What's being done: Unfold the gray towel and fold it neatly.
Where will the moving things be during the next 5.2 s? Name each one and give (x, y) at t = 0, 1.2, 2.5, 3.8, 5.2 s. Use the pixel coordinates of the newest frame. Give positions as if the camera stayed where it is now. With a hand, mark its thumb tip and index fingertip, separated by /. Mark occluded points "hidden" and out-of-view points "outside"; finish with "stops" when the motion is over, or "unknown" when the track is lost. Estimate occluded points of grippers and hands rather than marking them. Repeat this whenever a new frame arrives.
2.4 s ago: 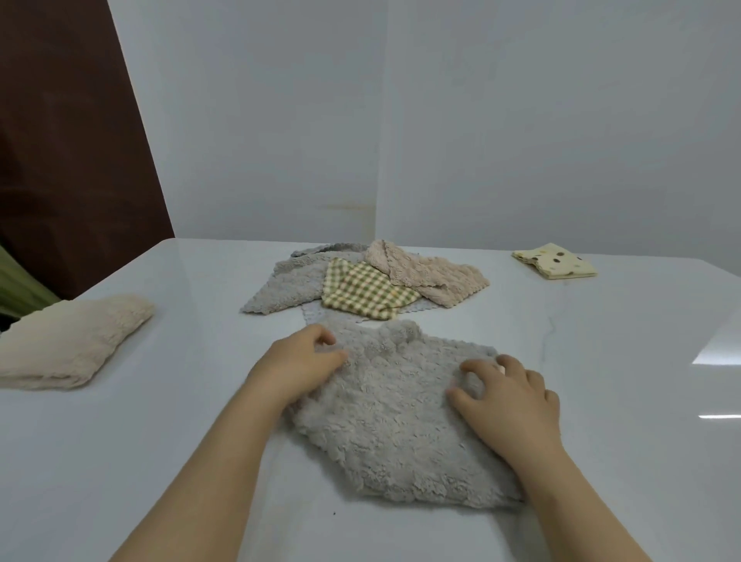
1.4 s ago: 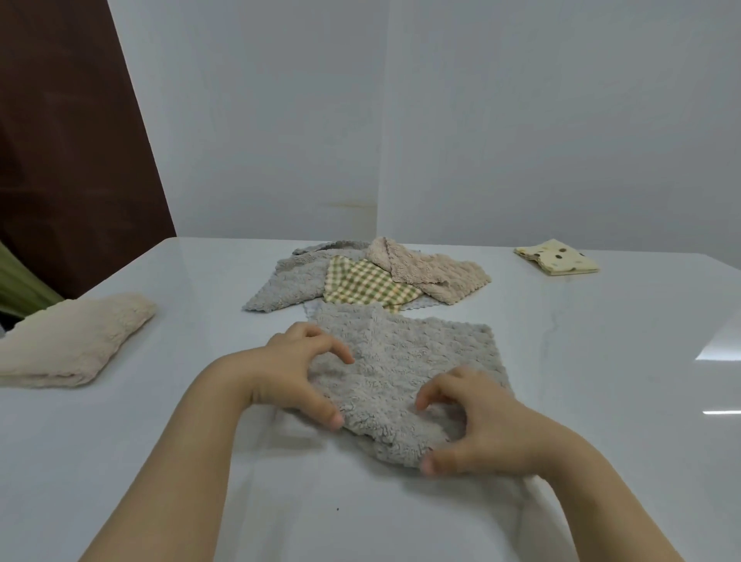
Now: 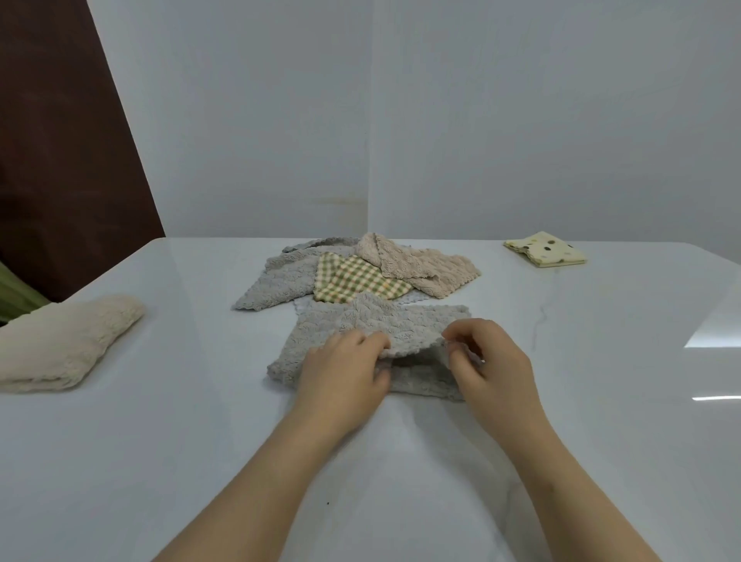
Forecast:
gray textured towel: (382, 342) (378, 447) (400, 412) (397, 388) (415, 424)
left hand: (390, 358)/(387, 332) (265, 518)/(226, 517) (301, 345)/(294, 353) (286, 321)/(279, 315) (320, 372)/(324, 356)
right hand: (450, 344)/(439, 338) (483, 490)/(516, 499) (492, 359)/(490, 363) (502, 342)/(511, 336) (505, 378)/(496, 370)

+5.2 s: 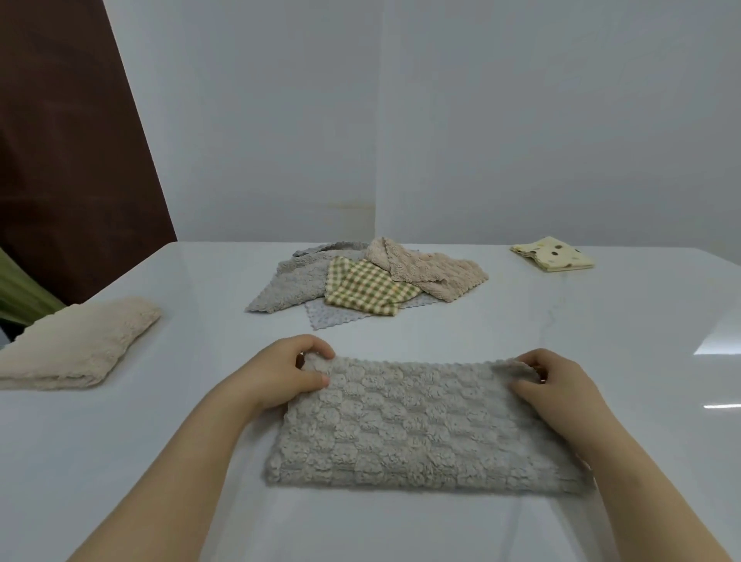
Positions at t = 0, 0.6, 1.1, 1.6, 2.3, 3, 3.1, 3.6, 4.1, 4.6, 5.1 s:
gray textured towel: (426, 424) (419, 410) (420, 394) (425, 391) (408, 393) (347, 382) (343, 390) (356, 387) (361, 391) (359, 385) (386, 308)
left hand: (333, 372)/(337, 357) (331, 363)/(340, 353) (362, 343)/(365, 311) (435, 397)/(429, 360) (375, 401)/(371, 359) (296, 333)/(333, 352) (290, 330)/(328, 356) (347, 380)/(348, 344) (348, 384)/(344, 347) (350, 378)/(317, 379) (357, 284)/(352, 279)
right hand: (514, 379)/(506, 372) (500, 378)/(524, 380) (492, 375)/(520, 368) (510, 377)/(531, 374) (485, 345)/(491, 351) (298, 384)/(301, 388) (347, 360)/(333, 370) (351, 377)/(355, 338) (370, 382)/(373, 351) (380, 374)/(404, 380) (400, 303)/(408, 309)

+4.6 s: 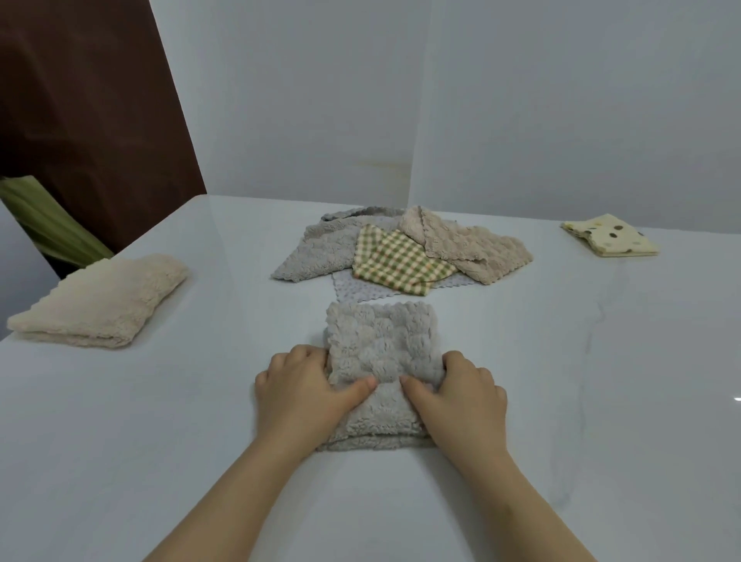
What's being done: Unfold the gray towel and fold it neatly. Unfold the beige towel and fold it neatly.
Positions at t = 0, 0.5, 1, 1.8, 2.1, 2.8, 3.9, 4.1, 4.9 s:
gray textured towel: (383, 371) (420, 297) (527, 228) (476, 222) stops
beige textured towel: (468, 247) (468, 247) (468, 247) (468, 247) (468, 247) (412, 259) (454, 379) (451, 389) (449, 466)
green checkered cloth: (397, 261) (397, 261) (397, 261) (397, 261) (397, 261) (341, 271) (331, 330) stops
left hand: (376, 367)/(340, 362) (391, 269)/(385, 262) (479, 201)/(481, 206) (426, 243)/(418, 254) (411, 257)/(406, 269) (362, 280)/(352, 267) (347, 380)/(364, 323) (377, 363)/(384, 335) (376, 369)/(380, 402)
right hand: (407, 366)/(433, 374) (438, 294)/(444, 299) (553, 231)/(553, 219) (485, 213)/(493, 217) (479, 229)/(511, 222) (407, 277)/(403, 283) (465, 451)/(479, 463) (473, 402)/(466, 426) (474, 397)/(467, 394)

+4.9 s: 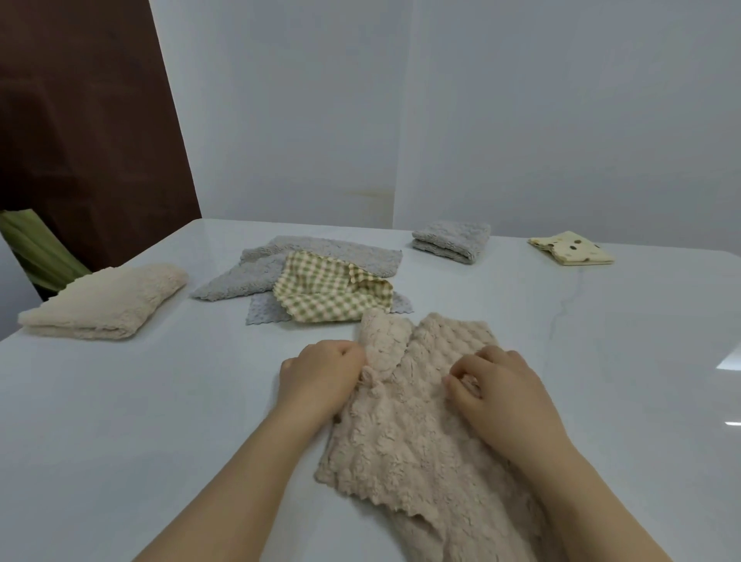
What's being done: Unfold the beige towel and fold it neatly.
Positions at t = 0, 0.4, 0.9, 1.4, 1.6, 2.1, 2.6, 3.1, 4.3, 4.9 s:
beige textured towel: (428, 435) (424, 436) (403, 407) (399, 377) (392, 363) (406, 369) (415, 366) (408, 362) (411, 385) (418, 397)
left hand: (359, 345)/(364, 371) (384, 356)/(379, 338) (331, 326)/(319, 297) (340, 321)/(324, 280) (356, 340)/(318, 285) (398, 367)/(385, 355) (367, 379)/(391, 374) (324, 319)/(327, 315) (323, 334)/(311, 351) (321, 331)/(309, 343)
right hand: (445, 363)/(441, 365) (414, 375)/(413, 352) (431, 357)/(430, 332) (436, 339)/(449, 295) (424, 334)/(438, 295) (448, 343)/(440, 349) (427, 450)/(414, 390) (498, 396)/(524, 409) (503, 357)/(499, 357) (515, 347)/(513, 351)

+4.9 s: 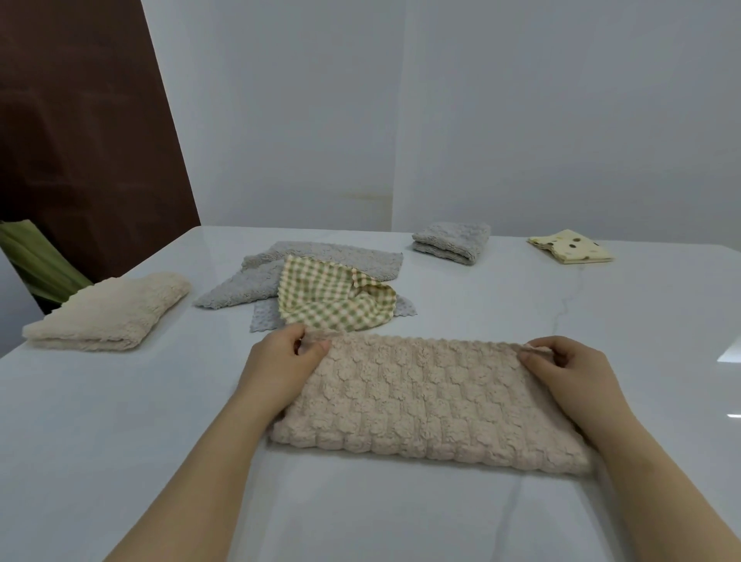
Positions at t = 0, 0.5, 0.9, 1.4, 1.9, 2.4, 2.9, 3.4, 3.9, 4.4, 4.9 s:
beige textured towel: (426, 401) (425, 406) (421, 411) (421, 368) (431, 344) (422, 405) (425, 385) (434, 375) (455, 374) (452, 375) (390, 376)
left hand: (326, 337)/(314, 350) (331, 348)/(331, 344) (332, 351)/(330, 338) (303, 300)/(301, 296) (295, 278)/(290, 278) (339, 356)/(339, 357) (367, 343)/(363, 316) (446, 389)/(427, 345) (457, 389)/(443, 347) (415, 374)/(413, 338) (347, 312)/(357, 303)
right hand: (520, 348)/(518, 352) (507, 359)/(513, 343) (501, 364)/(503, 364) (536, 319)/(559, 324) (567, 297)/(602, 316) (503, 362)/(522, 334) (509, 367)/(540, 346) (532, 359)/(547, 372) (541, 345)/(536, 340) (539, 327)/(543, 328) (402, 364)/(400, 339)

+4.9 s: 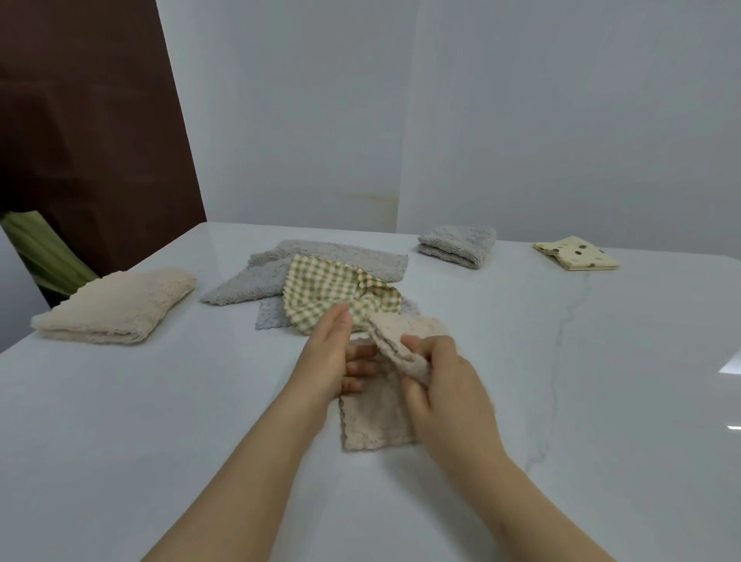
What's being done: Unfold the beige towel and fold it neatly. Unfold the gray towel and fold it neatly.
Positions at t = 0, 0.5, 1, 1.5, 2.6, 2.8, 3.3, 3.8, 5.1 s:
beige textured towel: (396, 378) (393, 380) (399, 384) (398, 386) (406, 372) (410, 346) (381, 232) (287, 180) (301, 200)
green checkered cloth: (337, 292) (337, 292) (337, 292) (337, 292) (337, 292) (337, 292) (337, 292) (337, 292) (366, 316)
gray scalloped towel: (274, 270) (274, 270) (274, 270) (274, 270) (274, 270) (274, 270) (274, 270) (274, 270) (340, 299)
left hand: (354, 313)/(364, 304) (359, 360)/(362, 347) (383, 369)/(382, 332) (385, 372)/(379, 333) (378, 374)/(328, 327) (382, 349)/(359, 310) (362, 245)/(358, 221) (280, 189)/(279, 167) (340, 273)/(334, 265)
right hand: (408, 366)/(406, 341) (412, 381)/(398, 377) (412, 374)/(404, 339) (415, 378)/(409, 344) (437, 382)/(458, 376) (436, 351)/(459, 351) (410, 244)/(413, 242) (338, 230)/(344, 225) (375, 295)/(386, 290)

